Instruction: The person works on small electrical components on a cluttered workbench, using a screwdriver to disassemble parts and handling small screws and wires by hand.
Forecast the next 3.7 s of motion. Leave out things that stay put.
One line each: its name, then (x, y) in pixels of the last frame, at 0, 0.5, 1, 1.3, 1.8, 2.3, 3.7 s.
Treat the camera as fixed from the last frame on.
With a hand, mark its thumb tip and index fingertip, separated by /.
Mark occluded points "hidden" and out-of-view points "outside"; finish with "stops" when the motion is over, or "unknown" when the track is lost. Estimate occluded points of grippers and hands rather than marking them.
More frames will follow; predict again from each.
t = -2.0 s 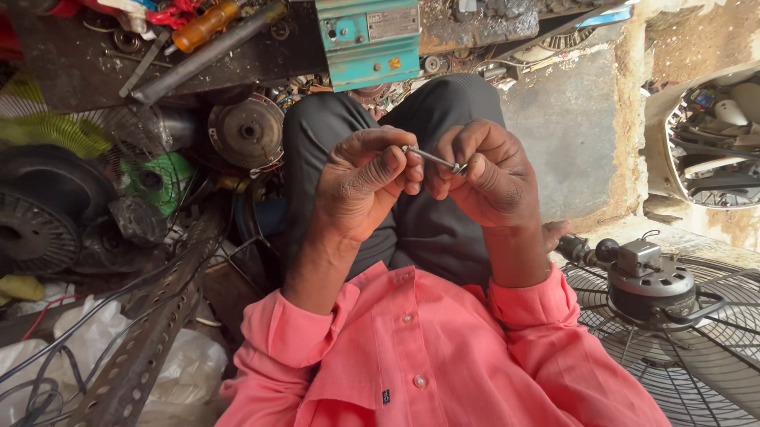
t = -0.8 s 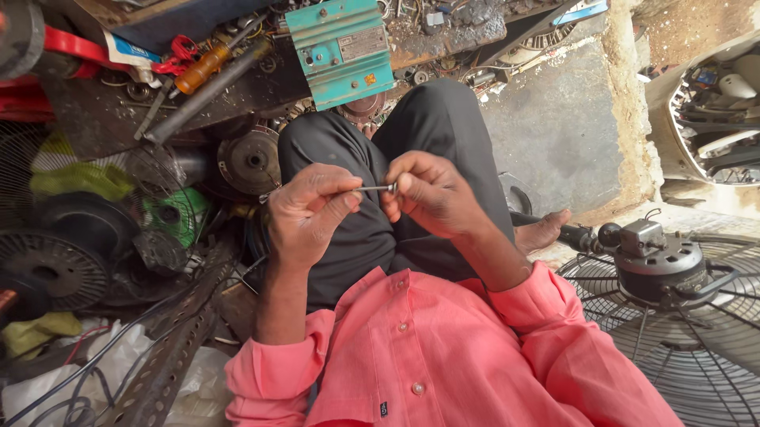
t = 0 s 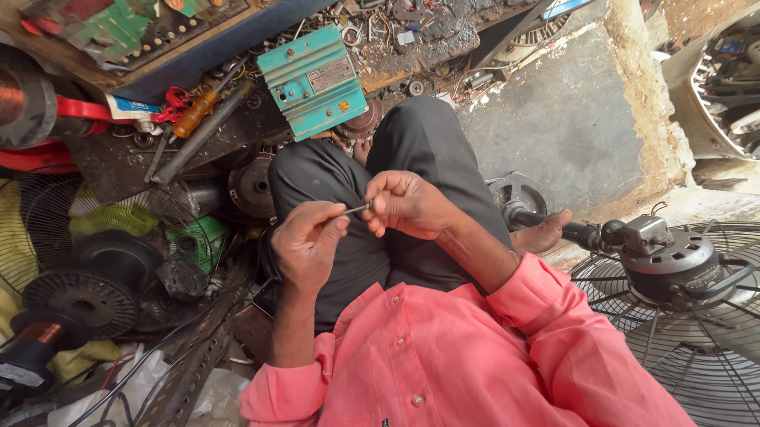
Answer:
left hand: (344, 217)/(337, 209) (351, 226)/(341, 213) (330, 224)/(325, 214) (331, 227)/(327, 215) (331, 226)/(330, 221) (359, 228)/(357, 223) (364, 181)/(342, 192)
right hand: (381, 199)/(372, 196) (377, 210)/(369, 207) (375, 207)/(368, 204) (373, 206)/(368, 203) (371, 215)/(364, 210) (372, 226)/(340, 216) (370, 198)/(364, 193)

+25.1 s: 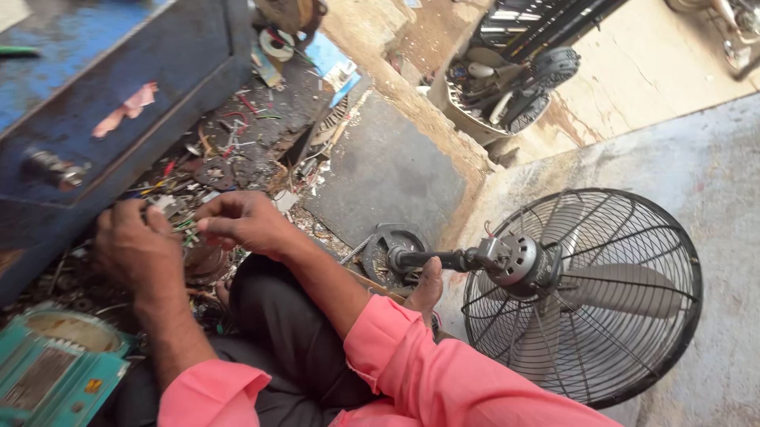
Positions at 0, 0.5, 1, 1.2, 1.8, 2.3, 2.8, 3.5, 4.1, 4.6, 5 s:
long thin metal bolt: hidden (176, 227) (178, 214) (182, 219) (189, 219) (180, 218) (174, 225) (170, 242) (172, 220) (182, 220) (175, 223)
left hand: (153, 213)/(144, 210) (150, 216)/(141, 206) (164, 226)/(155, 214) (164, 224)/(153, 214) (182, 227)/(166, 216) (167, 218)/(156, 211) (163, 217)/(149, 208) (156, 223)/(144, 213) (178, 229)/(165, 210) (185, 228)/(173, 214) (188, 231)/(171, 213)
right hand: (202, 226)/(198, 224) (197, 227)/(194, 220) (200, 213)/(195, 205) (200, 210)/(197, 202) (188, 229)/(181, 214) (192, 228)/(188, 213) (187, 233)/(177, 215) (177, 261)/(167, 228) (187, 222)/(180, 207) (194, 216)/(189, 206) (193, 218)/(187, 206)

